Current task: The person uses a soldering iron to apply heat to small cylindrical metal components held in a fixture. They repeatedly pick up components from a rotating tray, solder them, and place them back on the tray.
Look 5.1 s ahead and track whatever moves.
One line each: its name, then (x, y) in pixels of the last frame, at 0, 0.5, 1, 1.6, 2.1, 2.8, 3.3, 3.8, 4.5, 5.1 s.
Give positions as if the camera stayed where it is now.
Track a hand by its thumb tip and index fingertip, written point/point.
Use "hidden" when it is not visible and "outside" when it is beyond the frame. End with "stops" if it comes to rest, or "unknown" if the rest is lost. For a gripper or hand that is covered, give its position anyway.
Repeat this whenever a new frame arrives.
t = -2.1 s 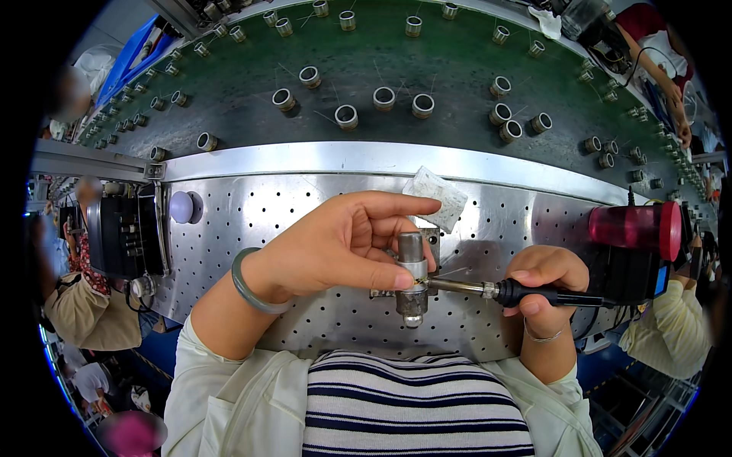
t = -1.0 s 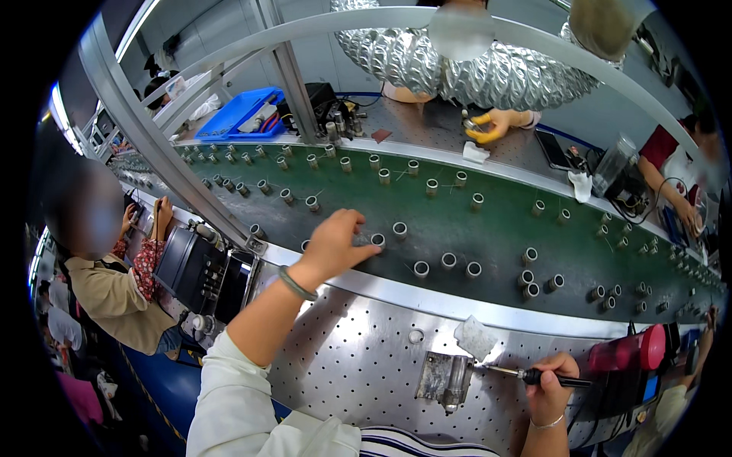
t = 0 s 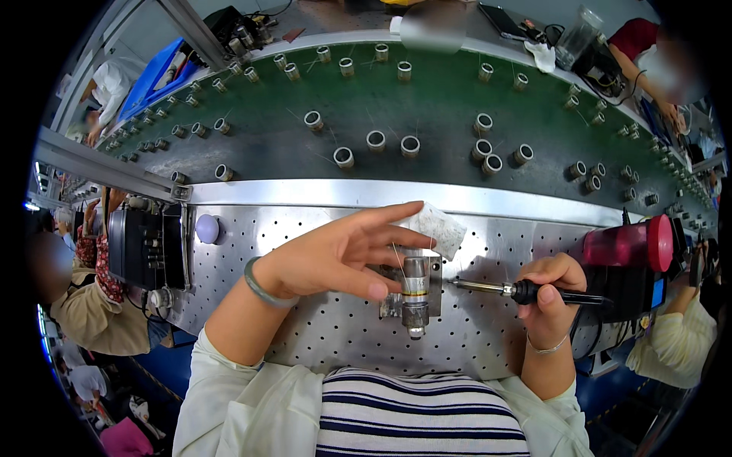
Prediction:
black-handled soldering iron: (527, 292) (514, 306) (509, 307) (511, 306) (510, 309) (515, 302) (514, 301) (514, 305) (518, 303) (536, 281)
small metal cylinder with wire: (416, 283) (418, 291) (422, 290) (426, 290) (424, 289) (424, 290) (424, 289) (427, 287) (430, 286) (231, 111)
left hand: (393, 295)/(426, 209) (412, 292)/(434, 238) (410, 307)/(412, 289) (410, 306)/(425, 280) (416, 296)/(445, 240) (414, 297)/(439, 237) (415, 296)/(441, 234) (418, 296)/(443, 233) (428, 297)/(450, 232) (242, 117)/(237, 105)
right hand: (542, 288)/(536, 280) (520, 309)/(523, 294) (513, 318)/(517, 295) (513, 318)/(519, 293) (510, 321)/(517, 298) (526, 310)/(525, 287) (521, 310)/(523, 288) (513, 315)/(520, 294) (526, 308)/(530, 288) (556, 280)/(549, 271)

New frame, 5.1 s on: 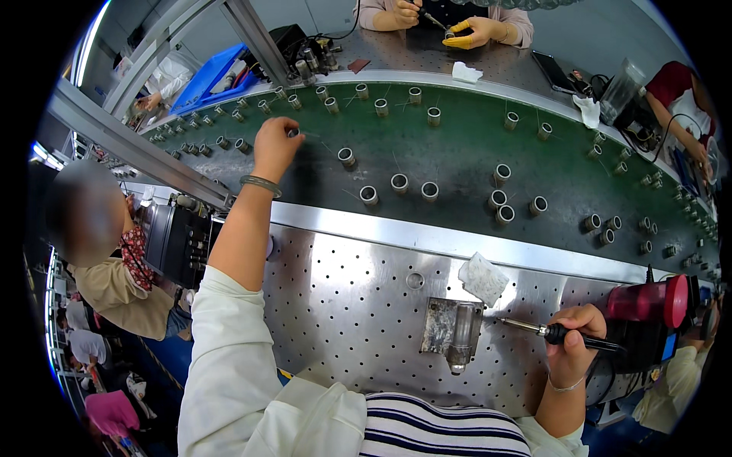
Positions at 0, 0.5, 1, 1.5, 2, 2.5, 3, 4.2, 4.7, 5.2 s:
black-handled soldering iron: (556, 334) (559, 335) (554, 338) (540, 352) (539, 353) (540, 356) (539, 354) (543, 347) stops
small metal cylinder with wire: (347, 158) (331, 163) (469, 292) (466, 331) (469, 332) stops
left hand: (302, 140)/(298, 127) (335, 170)/(337, 150) (459, 295)/(476, 275) (455, 334)/(482, 299) (459, 342)/(468, 327) (458, 346)/(462, 332) (464, 336)/(492, 293) (462, 336)/(489, 282) (469, 338)/(495, 283) (472, 338)/(496, 282)
right hand: (573, 335)/(569, 325) (575, 336)/(571, 326) (566, 339)/(563, 328) (547, 353)/(550, 342) (542, 359)/(548, 344) (538, 365)/(548, 347) (535, 365)/(546, 345) (547, 354)/(552, 338) stops

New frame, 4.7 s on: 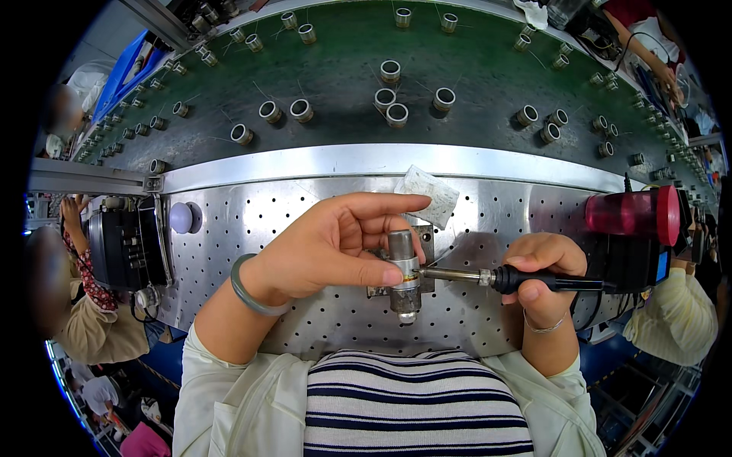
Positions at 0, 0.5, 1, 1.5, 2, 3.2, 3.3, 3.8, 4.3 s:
black-handled soldering iron: (509, 280) (512, 283) (507, 283) (511, 278) (513, 281) (512, 279) (512, 279) (517, 278) (539, 268)
small metal cylinder with wire: (404, 272) (404, 271) (405, 270) (408, 269) (409, 268) (413, 266) (412, 266) (413, 266) (355, 146)
left hand: (401, 284)/(428, 204) (404, 283)/(428, 203) (404, 282)/(427, 202) (406, 281)/(428, 203) (407, 280)/(429, 202) (411, 279)/(430, 197) (412, 279)/(430, 197) (411, 277)/(431, 199) (346, 159)/(354, 105)
right hand: (515, 289)/(519, 268) (517, 293)/(522, 269) (509, 296)/(518, 269) (517, 289)/(522, 264) (518, 289)/(522, 266) (515, 290)/(523, 265) (515, 290)/(523, 266) (524, 286)/(529, 267) (558, 269)/(552, 255)

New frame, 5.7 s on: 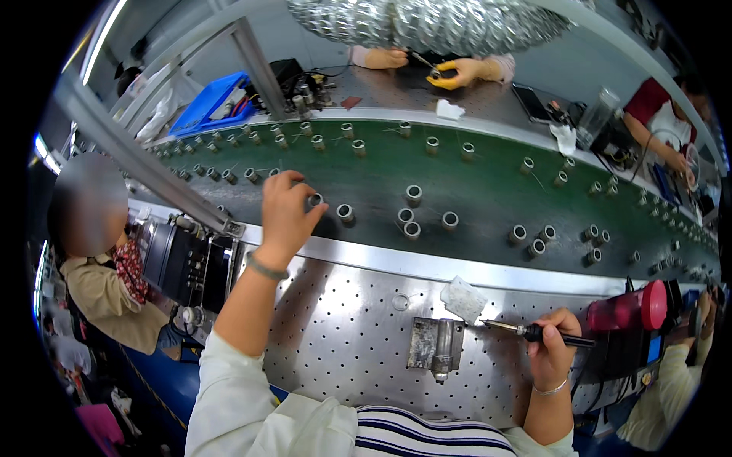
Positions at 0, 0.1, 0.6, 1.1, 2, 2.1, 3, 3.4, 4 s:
black-handled soldering iron: (534, 332) (535, 333) (533, 339) (515, 361) (514, 360) (514, 360) (513, 364) (525, 357) (517, 357)
small metal cylinder with wire: (315, 202) (327, 206) (449, 327) (453, 336) stops
left hand: (321, 209)/(313, 195) (333, 220)/(328, 204) (435, 330)/(458, 315) (441, 346)/(461, 322) (434, 358)/(441, 345) (434, 358)/(441, 345) (443, 348)/(470, 301) (439, 344)/(465, 296) (439, 349)/(464, 304)
right hand: (549, 326)/(542, 327) (549, 327)/(542, 327) (546, 334)/(540, 331) (521, 363)/(525, 352) (516, 369)/(522, 350) (516, 369)/(522, 350) (509, 374)/(519, 354) (531, 362)/(533, 348) (521, 362)/(525, 348)

